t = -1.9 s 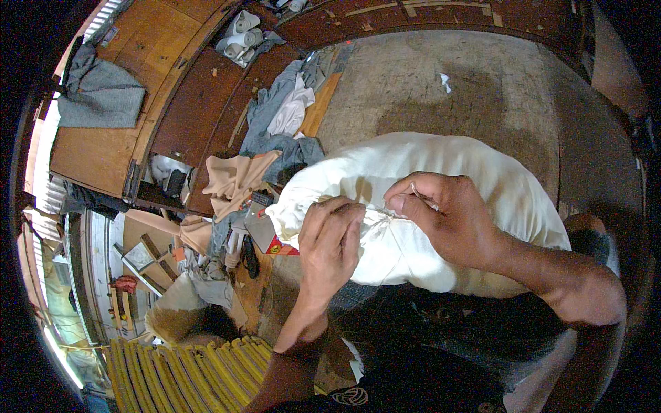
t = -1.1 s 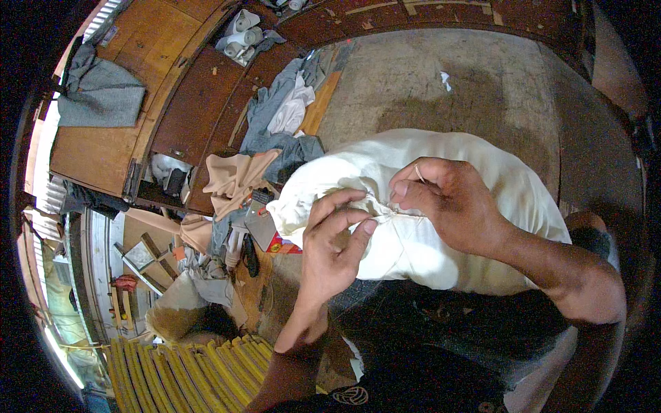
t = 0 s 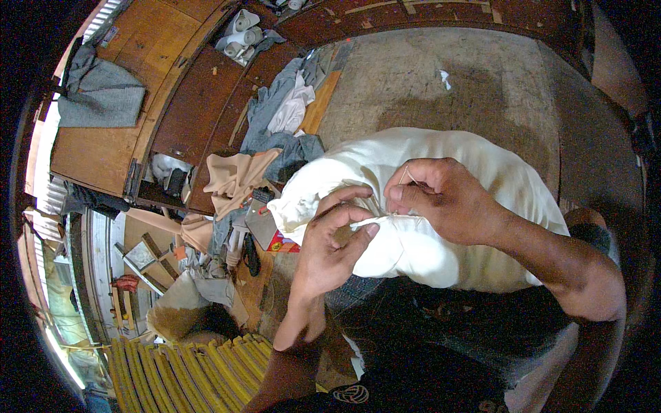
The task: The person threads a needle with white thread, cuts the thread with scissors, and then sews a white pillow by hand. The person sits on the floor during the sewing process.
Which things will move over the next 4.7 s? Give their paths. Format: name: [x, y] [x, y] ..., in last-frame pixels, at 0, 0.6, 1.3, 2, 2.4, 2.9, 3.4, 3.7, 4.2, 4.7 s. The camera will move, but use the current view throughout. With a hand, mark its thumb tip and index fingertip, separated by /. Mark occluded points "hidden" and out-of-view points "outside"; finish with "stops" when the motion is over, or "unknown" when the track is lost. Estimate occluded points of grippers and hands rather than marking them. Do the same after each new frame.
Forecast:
needle with white thread: [385, 214] [384, 211] [385, 211] [365, 243] [346, 269] [351, 267] [367, 272] [377, 248] [322, 287] [318, 312]
left hand: [374, 229]/[371, 223] [373, 223]/[373, 216] [379, 221]/[371, 213] [353, 262]/[349, 262] [253, 321]/[251, 300] [295, 331]/[293, 323] [316, 311]/[308, 306] [368, 276]/[360, 268] [288, 318]/[288, 318] [285, 342]/[285, 344]
right hand: [396, 194]/[394, 200] [396, 190]/[396, 198] [398, 184]/[390, 177] [394, 200]/[387, 185] [400, 187]/[387, 180] [494, 66]/[445, 51] [465, 103]/[430, 82] [444, 122]/[418, 110] [435, 160]/[418, 152] [433, 222]/[424, 201]

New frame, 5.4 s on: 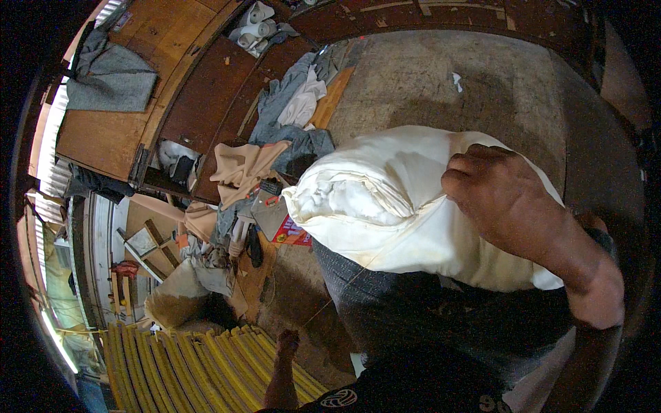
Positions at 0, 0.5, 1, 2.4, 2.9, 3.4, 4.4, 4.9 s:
white pillow: [428, 206] [430, 204] [436, 194] [430, 206] [426, 203] stops
needle with white thread: [328, 303] [347, 286] [376, 240] [397, 207] stops
left hand: [295, 335]/[297, 338] [299, 298]/[309, 294] [383, 272]/[380, 245] [373, 217]/[382, 205] [381, 211]/[381, 199] [381, 206]/[382, 196] [379, 224]/[375, 214] [380, 222]/[377, 214]
right hand: [463, 199]/[462, 195] [443, 239]/[442, 224] [433, 257]/[426, 245] [436, 182]/[427, 184] [422, 189]/[415, 186] [425, 192]/[415, 186] [424, 177]/[414, 186] [423, 180]/[413, 188]

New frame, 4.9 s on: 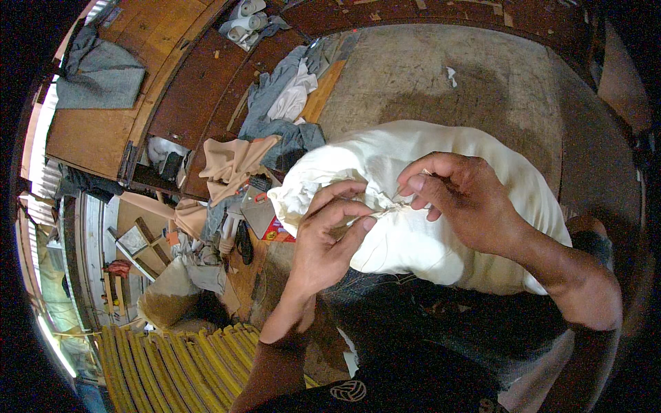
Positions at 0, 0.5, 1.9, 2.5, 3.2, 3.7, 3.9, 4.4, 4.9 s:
needle with white thread: [389, 209] [389, 209] [391, 211] [391, 213] [384, 228] [318, 292] [358, 270] [341, 275] [392, 223]
left hand: [373, 223]/[369, 214] [375, 224]/[372, 217] [377, 219]/[377, 216] [383, 215]/[379, 210] [375, 243]/[369, 242] [225, 308]/[231, 287] [305, 324]/[311, 310] [279, 344]/[276, 344] [363, 273]/[349, 264]
right hand: [419, 179]/[408, 187] [419, 175]/[408, 185] [419, 181]/[407, 189] [414, 190]/[403, 199] [409, 194]/[400, 186] [433, 193]/[406, 178] [517, 111]/[466, 80] [538, 90]/[499, 47] [518, 115]/[475, 79]

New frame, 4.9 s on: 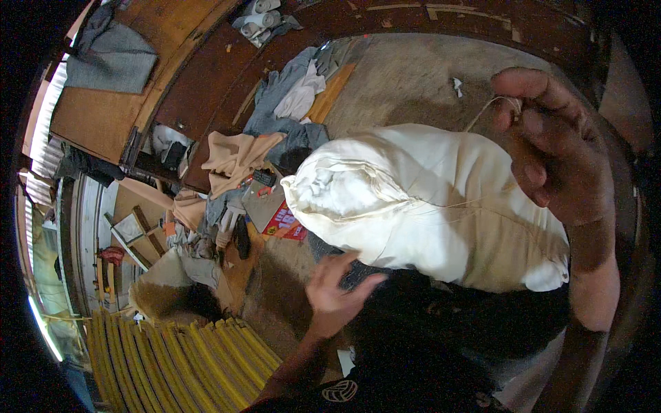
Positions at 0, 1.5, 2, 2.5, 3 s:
white pillow: [430, 206] [421, 190] [445, 205] [479, 201] [479, 201]
needle with white thread: [408, 209] [334, 286] [337, 302] [383, 294] [405, 316]
left hand: [366, 268]/[353, 259] [303, 326]/[304, 323] [296, 312]/[293, 306] [315, 312]/[332, 292] [386, 353]/[407, 280]
right hand: [523, 116]/[488, 85] [537, 169]/[525, 145] [562, 180]/[557, 166] [453, 319]/[444, 295] [416, 344]/[398, 320]

